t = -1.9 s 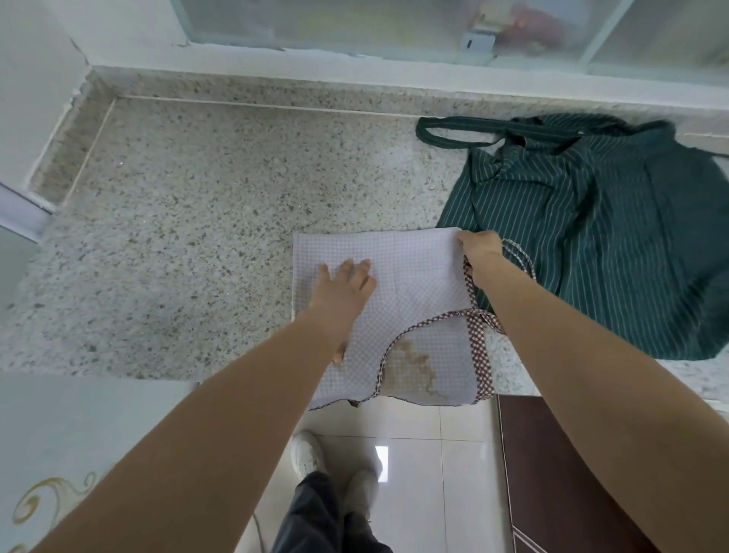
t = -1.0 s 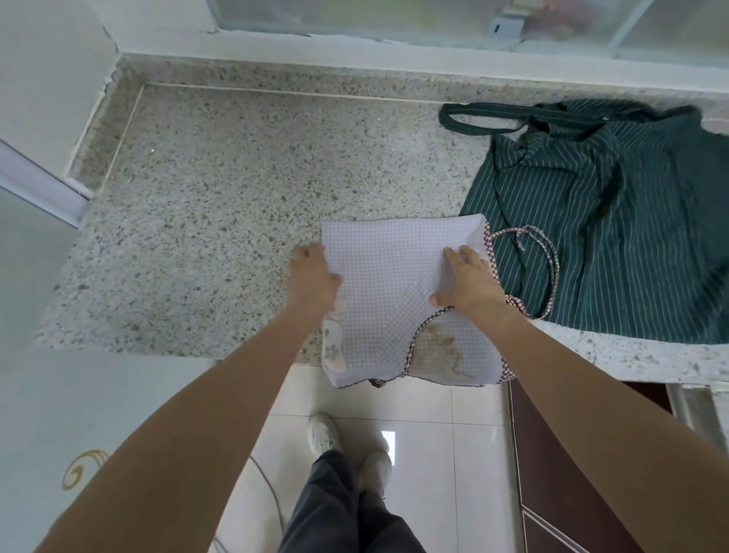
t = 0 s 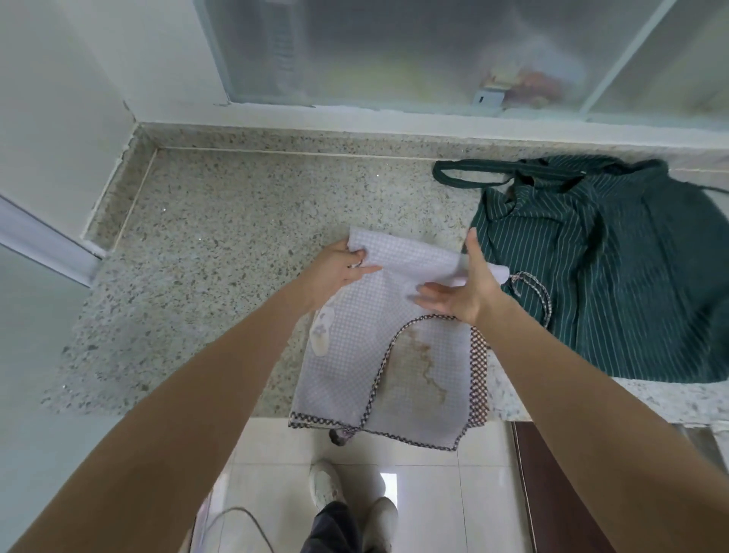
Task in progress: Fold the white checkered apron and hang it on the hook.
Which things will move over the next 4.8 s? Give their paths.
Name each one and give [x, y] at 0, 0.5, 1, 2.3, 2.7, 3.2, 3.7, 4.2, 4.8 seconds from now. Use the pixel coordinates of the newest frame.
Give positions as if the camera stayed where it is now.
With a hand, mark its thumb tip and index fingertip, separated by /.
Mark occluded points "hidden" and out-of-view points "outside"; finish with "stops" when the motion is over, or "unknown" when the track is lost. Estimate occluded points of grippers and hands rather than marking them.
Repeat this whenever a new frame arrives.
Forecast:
white checkered apron: [393, 331] [389, 308] [389, 333] [385, 334] [383, 334] [383, 333] [432, 335] [440, 327] [436, 333]
left hand: [368, 255]/[377, 244] [279, 233]/[310, 248] [321, 350]/[331, 333] [315, 304]/[298, 269] [327, 328]/[285, 295] [322, 312]/[318, 306] [419, 303]/[408, 286] [485, 338]/[473, 317] [438, 374]/[438, 304]
right hand: [462, 229]/[447, 261] [434, 255]/[431, 246] [458, 322]/[461, 329] [408, 368]/[417, 296] [388, 367]/[379, 293] [390, 371]/[375, 291] [463, 304]/[460, 293] [478, 298]/[471, 314] [456, 340]/[454, 295]

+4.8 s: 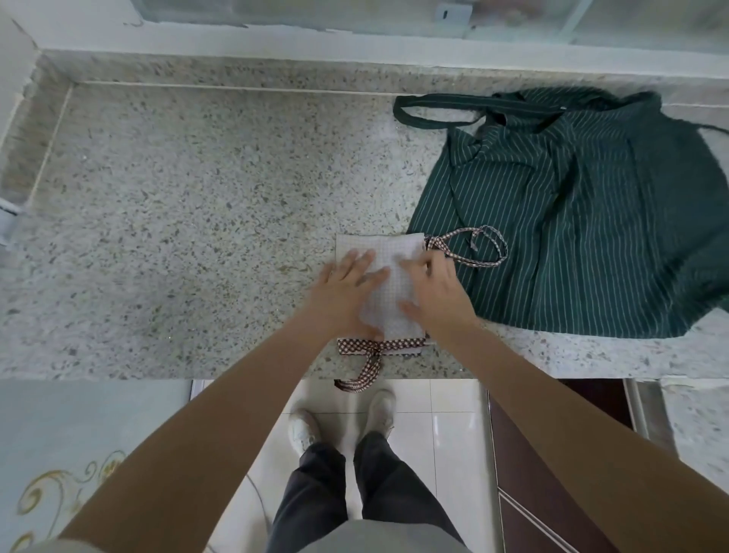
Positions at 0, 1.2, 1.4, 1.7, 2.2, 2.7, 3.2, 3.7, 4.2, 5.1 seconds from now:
white checkered apron: [382, 292] [388, 304] [394, 318] [394, 322] [407, 321] [400, 325] [389, 304] [388, 307] [392, 309] [371, 310]
left hand: [384, 334]/[386, 261] [392, 265]/[397, 260] [357, 328]/[383, 316] [370, 331]/[386, 326] [389, 354]/[408, 336] [358, 313]/[349, 350] [354, 289]/[353, 290] [340, 300]/[331, 266] [377, 325]/[385, 286] [360, 326]/[342, 313]
right hand: [401, 299]/[401, 252] [423, 304]/[415, 293] [437, 269]/[421, 295] [430, 296]/[429, 300] [415, 306]/[430, 279] [426, 319]/[438, 278] [417, 313]/[436, 272] [412, 319]/[440, 283] [408, 315]/[405, 270] [388, 332]/[375, 271]

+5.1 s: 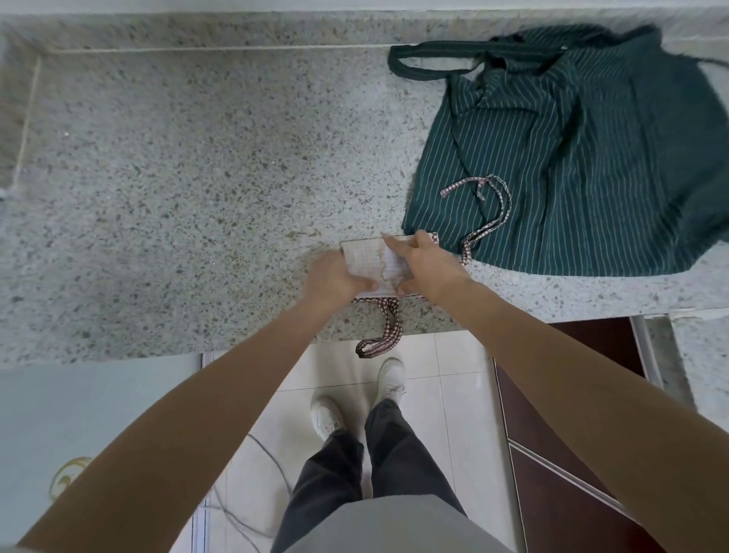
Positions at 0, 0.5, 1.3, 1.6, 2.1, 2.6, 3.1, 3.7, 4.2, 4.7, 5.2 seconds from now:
white checkered apron: [385, 268] [401, 263] [422, 257] [419, 204] [375, 104] [319, 33] outside outside outside outside outside
left hand: [376, 285]/[355, 275] [410, 267]/[386, 239] [427, 263]/[408, 274] [411, 210]/[400, 201] [385, 118]/[350, 81] [305, 57]/[276, 7] outside outside outside outside outside
right hand: [403, 289]/[386, 229] [404, 287]/[385, 241] [431, 240]/[435, 242] [421, 194]/[423, 196] [419, 118]/[411, 138] [384, 105]/[391, 106] [337, 30]/[364, 49] outside outside outside outside/[363, 12]

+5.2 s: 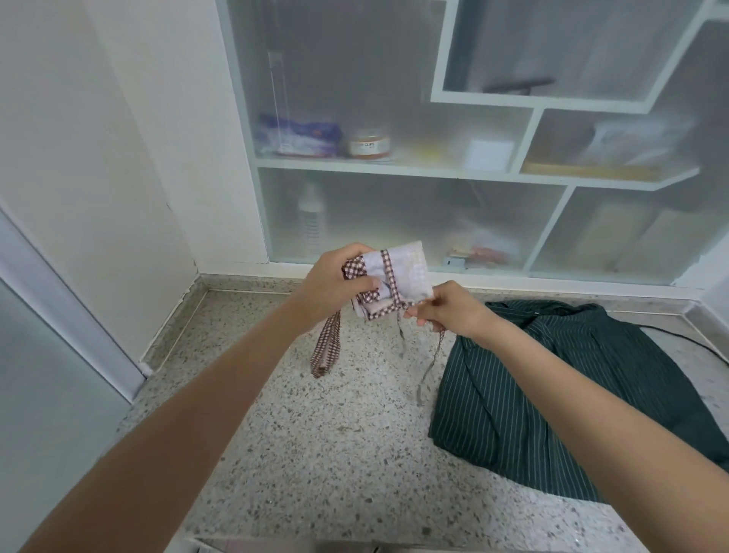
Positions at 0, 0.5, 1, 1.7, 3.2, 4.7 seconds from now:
white checkered apron: [390, 279] [401, 302] [395, 312] [386, 265] [371, 301] [414, 310]
left hand: [377, 284]/[382, 268] [391, 306]/[399, 297] [385, 312]/[391, 302] [380, 268]/[383, 262] [391, 264]/[390, 269] [401, 267]/[403, 261]
right hand: [416, 314]/[413, 321] [423, 290]/[425, 296] [420, 276]/[414, 279] [419, 293]/[411, 292] [413, 280]/[392, 278] [414, 269]/[401, 265]

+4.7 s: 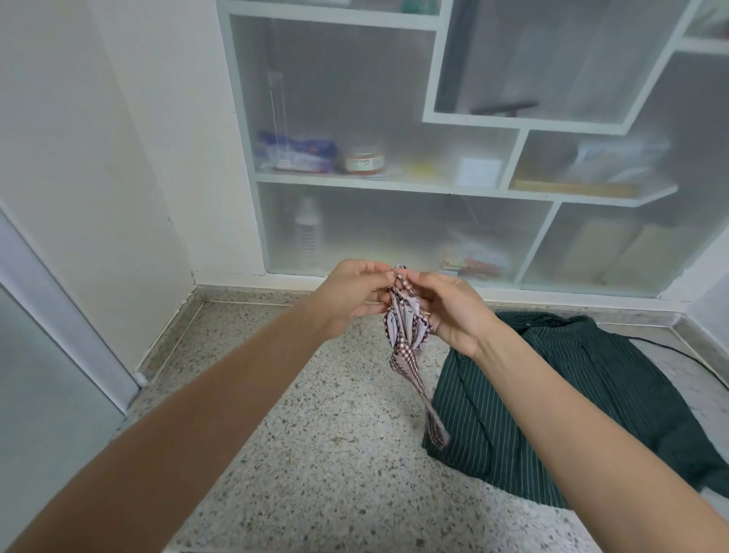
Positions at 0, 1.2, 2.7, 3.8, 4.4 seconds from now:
white checkered apron: [406, 318] [408, 318] [422, 313] [423, 287] [429, 286]
left hand: [393, 277]/[395, 272] [403, 288]/[404, 286] [405, 283]/[419, 277] [399, 257]/[400, 265] [400, 252]/[403, 258]
right hand: [405, 279]/[393, 275] [413, 283]/[404, 278] [418, 272]/[416, 270] [443, 254]/[441, 263] [451, 258]/[437, 262]

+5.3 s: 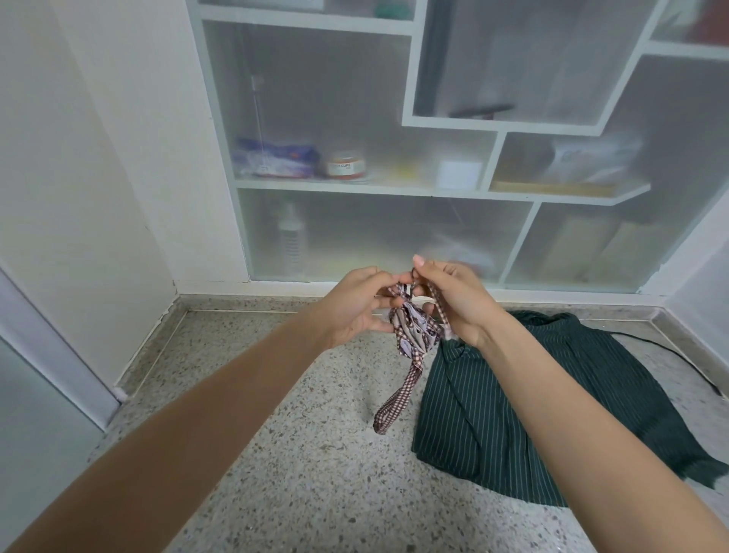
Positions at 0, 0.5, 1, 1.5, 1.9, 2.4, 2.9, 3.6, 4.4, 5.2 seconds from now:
white checkered apron: [416, 323] [421, 334] [389, 336] [421, 323] [436, 321] [439, 330] [428, 329] [443, 295] [481, 323] [548, 357]
left hand: [405, 279]/[412, 285] [407, 285]/[405, 287] [412, 280]/[414, 278] [428, 297]/[419, 285] [445, 295]/[442, 293] [440, 293]/[439, 293] [431, 278]/[445, 267] [406, 249]/[407, 260] [494, 286]/[492, 297] [664, 274]/[645, 264]
right hand: [410, 259]/[406, 277] [415, 289]/[403, 284] [398, 305]/[391, 297] [426, 275]/[422, 281] [442, 283]/[440, 285] [445, 288]/[452, 281] [437, 273]/[456, 281] [453, 263]/[473, 279] [496, 304]/[504, 241] [647, 294]/[671, 304]

